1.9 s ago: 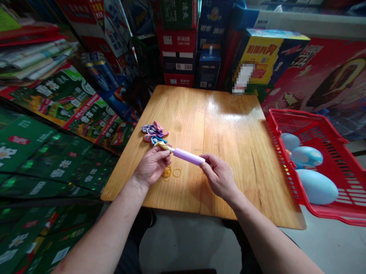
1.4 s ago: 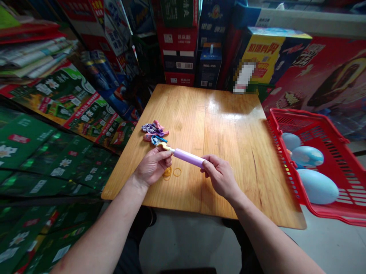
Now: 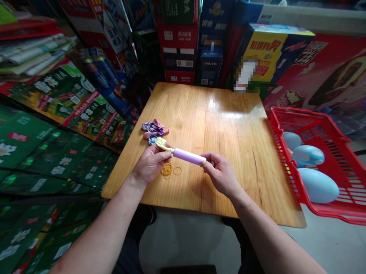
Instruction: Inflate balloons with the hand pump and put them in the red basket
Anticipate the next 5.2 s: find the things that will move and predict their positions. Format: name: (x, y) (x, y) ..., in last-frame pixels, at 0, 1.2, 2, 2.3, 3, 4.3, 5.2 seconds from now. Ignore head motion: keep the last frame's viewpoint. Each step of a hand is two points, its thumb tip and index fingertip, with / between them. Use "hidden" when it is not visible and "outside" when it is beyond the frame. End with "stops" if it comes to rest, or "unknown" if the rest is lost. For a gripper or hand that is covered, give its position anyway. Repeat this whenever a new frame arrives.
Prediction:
purple hand pump: (189, 157) (187, 157) (186, 154) (177, 147) (182, 147) (176, 141) (196, 147)
yellow balloon: (162, 144) (161, 145) (162, 144) (154, 140) (148, 142) (137, 136) (155, 139)
left hand: (171, 152)/(171, 148) (172, 154)/(168, 146) (172, 148)/(173, 144) (161, 140)/(162, 137) (165, 142)/(165, 139) (159, 137)/(162, 133) (179, 140)/(182, 136)
right hand: (202, 161)/(198, 161) (200, 164)/(198, 158) (197, 163)/(196, 157) (202, 156)/(205, 155) (213, 150)/(210, 150) (216, 147)/(217, 145) (217, 149)/(218, 148)

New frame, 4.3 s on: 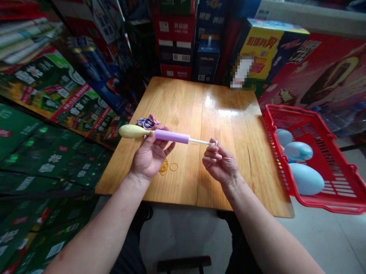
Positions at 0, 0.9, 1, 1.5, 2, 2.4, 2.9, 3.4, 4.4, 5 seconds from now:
purple hand pump: (172, 137) (192, 143) (192, 141) (190, 140) (189, 142) (185, 143) (182, 144) (183, 142) (181, 139) (185, 143)
yellow balloon: (132, 132) (151, 135) (151, 134) (150, 134) (149, 132) (146, 134) (140, 138) (143, 133) (139, 131) (145, 133)
left hand: (155, 132)/(158, 129) (175, 136)/(178, 132) (177, 135)/(179, 131) (173, 133)/(176, 129) (174, 135)/(176, 131) (171, 136)/(175, 132) (166, 136)/(171, 132) (167, 134)/(172, 130) (163, 131)/(168, 129) (169, 135)/(174, 132)
right hand: (212, 143)/(213, 141) (213, 145)/(214, 144) (212, 146)/(213, 145) (220, 144)/(221, 143) (209, 147)/(209, 144) (204, 147)/(206, 145) (203, 147)/(202, 145) (203, 146)/(204, 144) (210, 145)/(212, 143) (204, 147)/(205, 145)

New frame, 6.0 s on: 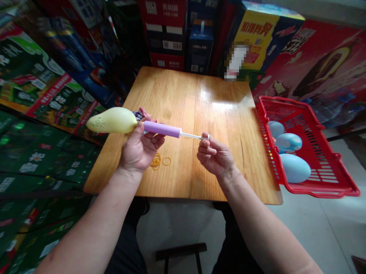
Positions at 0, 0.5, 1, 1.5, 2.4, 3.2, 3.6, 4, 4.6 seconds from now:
purple hand pump: (162, 129) (176, 136) (175, 135) (170, 133) (165, 130) (167, 132) (173, 136) (164, 130) (174, 136)
yellow balloon: (113, 120) (131, 125) (125, 125) (121, 123) (115, 121) (117, 121) (128, 123) (114, 120) (129, 123)
left hand: (144, 121)/(152, 119) (158, 128)/(166, 125) (154, 127)/(162, 123) (151, 125)/(159, 123) (146, 122)/(155, 121) (147, 123)/(155, 121) (155, 127)/(163, 125) (146, 122)/(154, 122) (156, 126)/(163, 125)
right hand: (204, 137)/(206, 136) (197, 140)/(197, 138) (200, 139)/(201, 137) (201, 138)/(202, 136) (203, 136)/(205, 136) (201, 137)/(202, 136) (194, 141)/(195, 140) (203, 136)/(205, 135) (196, 139)/(197, 139)

